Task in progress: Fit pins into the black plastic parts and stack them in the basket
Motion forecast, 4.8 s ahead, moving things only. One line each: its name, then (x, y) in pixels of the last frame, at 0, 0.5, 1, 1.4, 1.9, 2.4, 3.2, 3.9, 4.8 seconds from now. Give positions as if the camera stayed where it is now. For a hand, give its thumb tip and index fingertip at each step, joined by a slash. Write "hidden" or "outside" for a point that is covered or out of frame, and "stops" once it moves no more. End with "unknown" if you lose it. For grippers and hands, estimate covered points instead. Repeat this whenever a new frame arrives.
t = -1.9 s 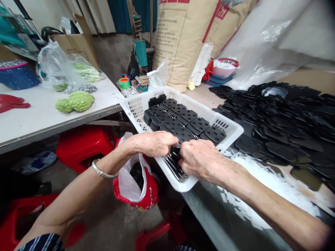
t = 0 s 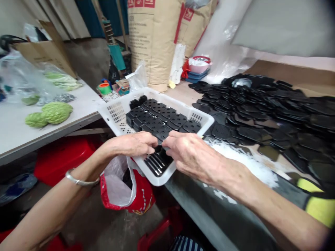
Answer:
solid black plastic plate: hidden (281, 154) (291, 156) (280, 157) (289, 161) outside outside outside hidden
small white plastic strip: hidden hidden hidden hidden hidden hidden (281, 222) outside outside
right hand: (175, 156)/(169, 157) (310, 196)/(298, 189) (268, 153)/(283, 155) (268, 148)/(282, 146) (269, 151)/(278, 150) (296, 247)/(294, 245) (286, 221)/(289, 227) outside outside

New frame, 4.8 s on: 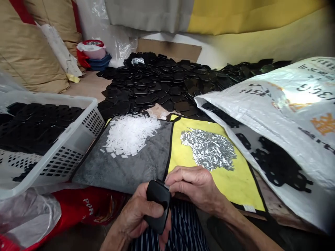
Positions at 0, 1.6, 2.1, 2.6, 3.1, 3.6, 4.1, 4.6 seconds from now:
solid black plastic plate: (158, 206) (161, 191) (153, 186) (150, 190) (140, 190) (128, 186) (134, 202) (138, 206)
black plastic plate with holes: hidden hidden hidden (202, 175) (152, 184) (140, 184) (148, 203) (151, 208)
left hand: (164, 208)/(173, 197) (162, 191)/(170, 182) (151, 185)/(162, 175) (139, 170)/(162, 173) (145, 178)/(149, 172) (138, 183)/(136, 173) (145, 201)/(143, 185) (151, 207)/(151, 192)

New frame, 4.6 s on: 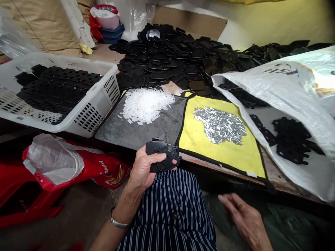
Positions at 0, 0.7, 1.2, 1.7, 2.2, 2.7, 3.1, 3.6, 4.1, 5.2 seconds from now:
solid black plastic plate: (157, 155) (162, 162) (165, 163) (165, 154) (162, 132) (168, 130) stops
black plastic plate with holes: (167, 158) (162, 158) (165, 160) (165, 151) (163, 131) hidden hidden hidden hidden hidden
small metal pin: hidden hidden hidden hidden hidden (209, 117) (200, 121) (189, 125) (174, 121) (169, 125)
left hand: (169, 156)/(167, 147) (170, 157)/(170, 152) (172, 156)/(173, 157) (173, 148)/(171, 148) (163, 135)/(159, 139) (160, 134)/(163, 137) stops

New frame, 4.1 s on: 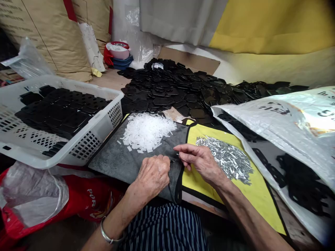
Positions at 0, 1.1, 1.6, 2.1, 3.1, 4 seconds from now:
solid black plastic plate: (171, 161) (170, 162) (170, 162) (163, 159) (140, 188) (147, 190)
black plastic plate with holes: hidden hidden hidden (164, 157) (142, 182) (148, 183)
small metal pin: (177, 155) (172, 159) (173, 161) hidden hidden hidden
left hand: (161, 166)/(165, 169) (161, 165)/(166, 169) (160, 164)/(164, 168) (159, 163)/(163, 151) (145, 182)/(140, 161) (151, 183)/(143, 163)
right hand: (180, 156)/(174, 152) (178, 157)/(176, 162) (179, 159)/(173, 157) unknown

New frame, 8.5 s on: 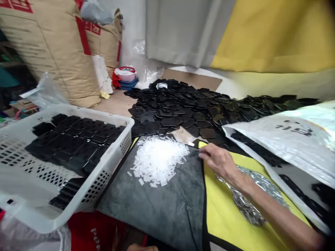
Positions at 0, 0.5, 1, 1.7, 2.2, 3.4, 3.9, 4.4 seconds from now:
solid black plastic plate: (207, 133) (209, 131) (203, 174) (160, 198) (154, 210) (189, 225) (196, 234) (195, 235)
small white plastic strip: hidden hidden hidden hidden (184, 157) (195, 199) (193, 204) (193, 208)
right hand: (200, 154)/(198, 153) (202, 135)/(209, 131) (198, 179)/(195, 178) (187, 141)/(186, 140) (187, 156)/(189, 159) (199, 200)/(203, 204) (200, 205)/(201, 215) (203, 218)/(199, 221)

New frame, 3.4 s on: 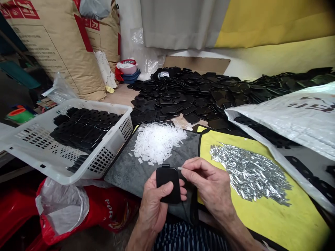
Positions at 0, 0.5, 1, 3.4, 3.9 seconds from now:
solid black plastic plate: (168, 184) (171, 187) (171, 189) (198, 208) (180, 209)
small white plastic strip: (180, 168) (176, 171) (176, 174) hidden hidden
left hand: (174, 181)/(173, 173) (179, 189)/(175, 177) (179, 190)/(175, 180) (175, 179)/(199, 184) (191, 202)/(183, 185)
right hand: (183, 169)/(186, 172) (182, 172)/(181, 178) (184, 182)/(178, 182) unknown

